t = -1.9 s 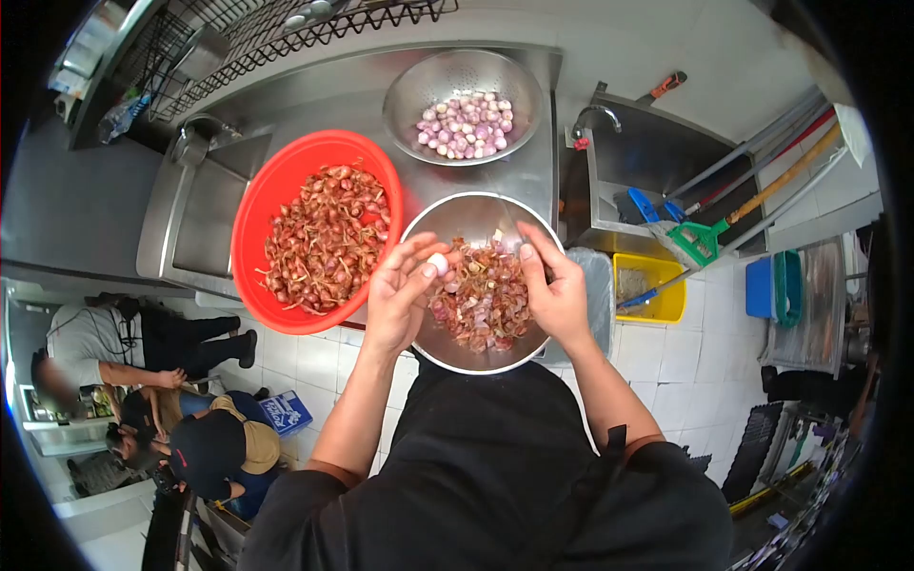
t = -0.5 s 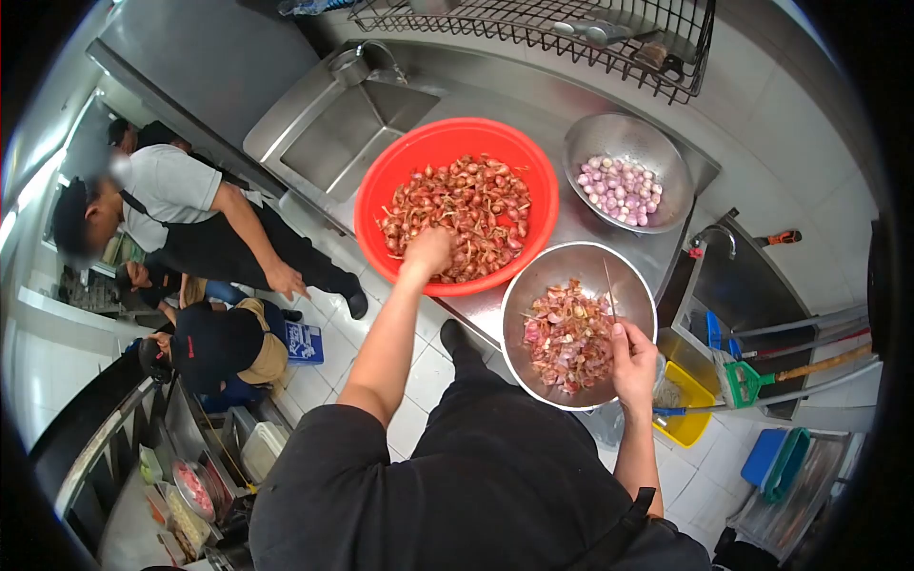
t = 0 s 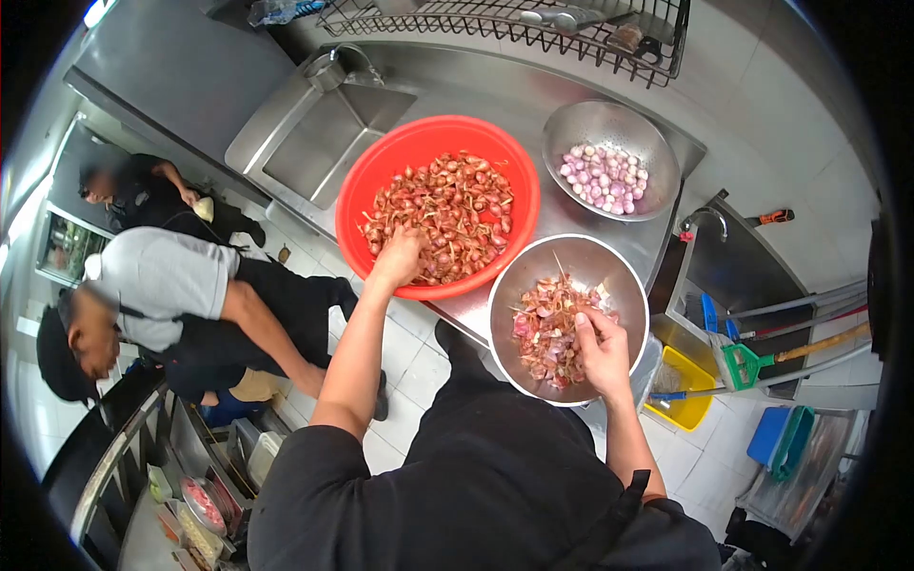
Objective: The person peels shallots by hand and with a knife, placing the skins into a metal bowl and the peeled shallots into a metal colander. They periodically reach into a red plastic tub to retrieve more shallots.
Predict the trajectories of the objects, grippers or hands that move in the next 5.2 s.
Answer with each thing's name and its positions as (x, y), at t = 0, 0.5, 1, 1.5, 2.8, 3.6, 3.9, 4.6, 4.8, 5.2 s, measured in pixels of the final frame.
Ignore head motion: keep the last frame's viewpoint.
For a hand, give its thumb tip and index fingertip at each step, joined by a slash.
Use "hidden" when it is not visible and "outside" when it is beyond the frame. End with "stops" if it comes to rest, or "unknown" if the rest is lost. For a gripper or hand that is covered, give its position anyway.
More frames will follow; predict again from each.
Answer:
small kitchen knife: (571, 293) (552, 287) (544, 281) (546, 300) (572, 291) (562, 276) (566, 256) (612, 299) (599, 309) (592, 307)
shallot: hidden hidden hidden (476, 258) (519, 283) (557, 286) (556, 273) (561, 281) (575, 289) (578, 309)
left hand: (419, 258)/(426, 246) (418, 270)/(421, 258) (444, 256)/(441, 248) (479, 260)/(480, 243) (505, 287)/(509, 266) (551, 275)/(548, 262) (552, 278)/(552, 260) (552, 266)/(571, 262) (564, 279)/(581, 272) (578, 312)/(587, 292)
right hand: (578, 316)/(572, 312) (560, 309)/(554, 305) (553, 304)/(546, 298) (552, 313)/(552, 277) (588, 305)/(591, 290) (567, 303)/(576, 276) (562, 287)/(577, 270) (608, 318)/(610, 302) (604, 332)/(610, 315) (595, 342)/(607, 308)

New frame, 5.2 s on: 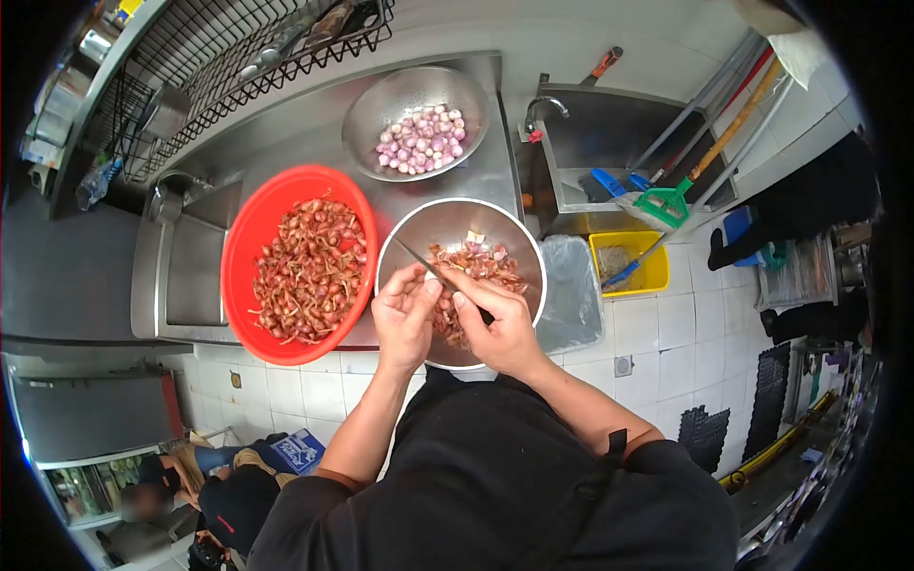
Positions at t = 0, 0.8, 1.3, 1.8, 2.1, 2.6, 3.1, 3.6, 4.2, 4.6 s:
small kitchen knife: (434, 271) (391, 267) (404, 264) (400, 276) (420, 256) (388, 282) (397, 264) (428, 250) (418, 261) (388, 287)
shallot: (431, 278) (391, 281) (404, 282) (395, 280) (391, 273) (393, 274) (387, 276) (380, 274) (381, 282) (388, 285)
left hand: (432, 282)/(429, 259) (397, 289)/(395, 258) (406, 289)/(399, 265) (399, 282)/(391, 263) (388, 277)/(388, 252) (392, 285)/(387, 252) (381, 280)/(383, 253) (371, 281)/(372, 249) (379, 288)/(381, 260) (390, 291)/(388, 264)
right hand: (459, 297)/(448, 262) (410, 294)/(404, 263) (427, 294)/(420, 261) (419, 301)/(411, 264) (434, 282)/(424, 261) (413, 302)/(402, 262) (419, 291)/(409, 270) (442, 272)/(434, 249) (435, 284)/(427, 257) (411, 308)/(398, 273)

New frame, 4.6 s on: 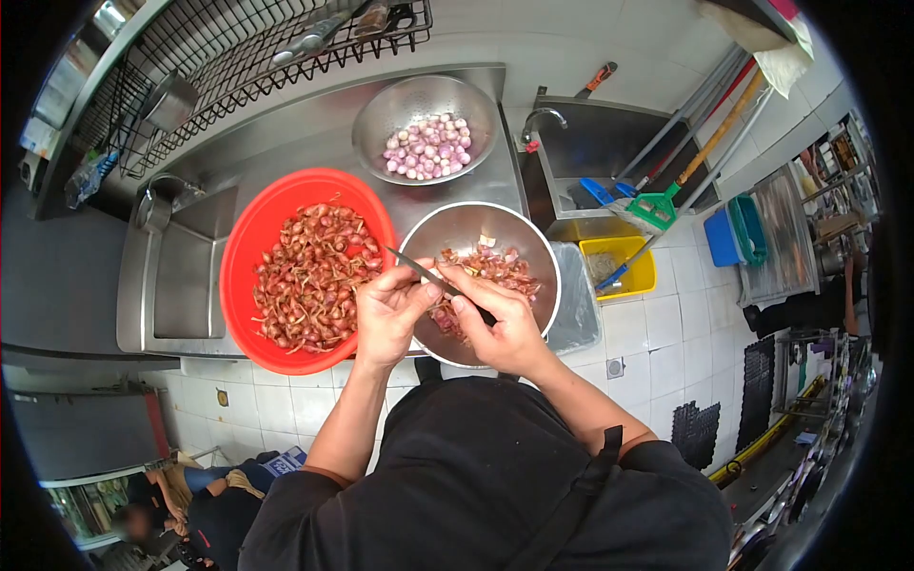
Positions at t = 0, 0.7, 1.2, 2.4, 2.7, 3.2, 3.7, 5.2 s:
small kitchen knife: (436, 278) (487, 253) (498, 257) (437, 275) (451, 260) (473, 242) (490, 253) (458, 250)
shallot: hidden hidden hidden (426, 283) (450, 276) (449, 259) (430, 257) (446, 268)
left hand: (433, 285)/(430, 257) (421, 265)/(422, 245) (369, 203)/(359, 195) (426, 276)/(422, 255) (450, 277)/(439, 258) (433, 263)/(437, 238) (413, 255)/(429, 234) (432, 270)/(430, 250)
right hand: (459, 299)/(446, 264) (504, 268)/(498, 257) (504, 276)/(507, 286) (458, 298)/(455, 256) (471, 287)/(467, 252) (488, 271)/(480, 254) (500, 275)/(494, 266) (474, 272)/(455, 270)

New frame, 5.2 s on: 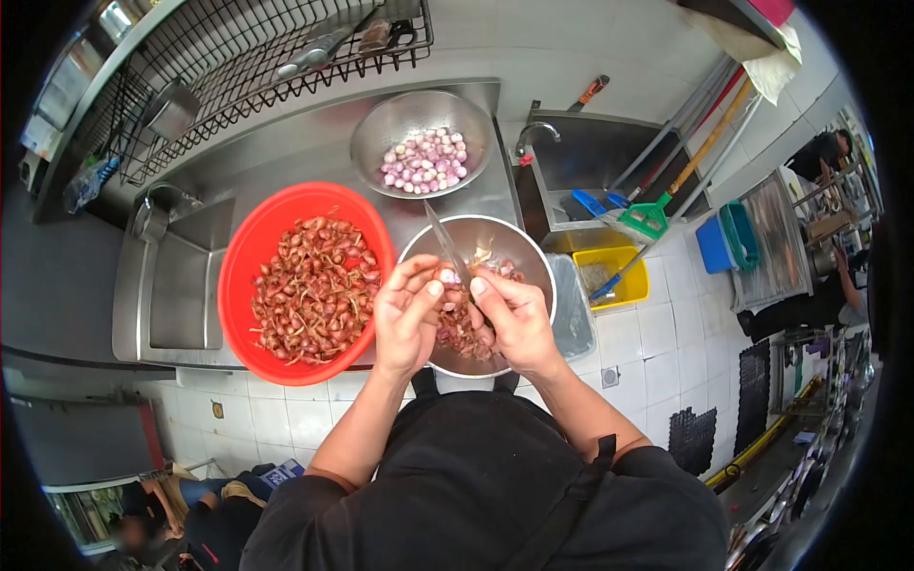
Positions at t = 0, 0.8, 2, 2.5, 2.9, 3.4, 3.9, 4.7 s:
small kitchen knife: (458, 261) (460, 279) (444, 285) (431, 299) (449, 283) (466, 275) (448, 276) (459, 283)
shallot: (447, 278) (423, 276) (440, 293) (433, 291) (433, 287) (424, 280) (430, 282) (435, 283)
left hand: (433, 281)/(431, 261) (414, 282)/(420, 258) (435, 299)/(436, 271) (430, 300)/(425, 269) (424, 294)/(421, 265) (419, 284)/(419, 264) (425, 287)/(422, 263) (429, 289)/(427, 266)
right hand: (474, 282)/(455, 280) (481, 300)/(477, 289) (467, 308)/(455, 278) (459, 319)/(448, 280) (464, 298)/(449, 272) (472, 288)/(462, 257) (460, 293)/(448, 265) (468, 296)/(459, 265)

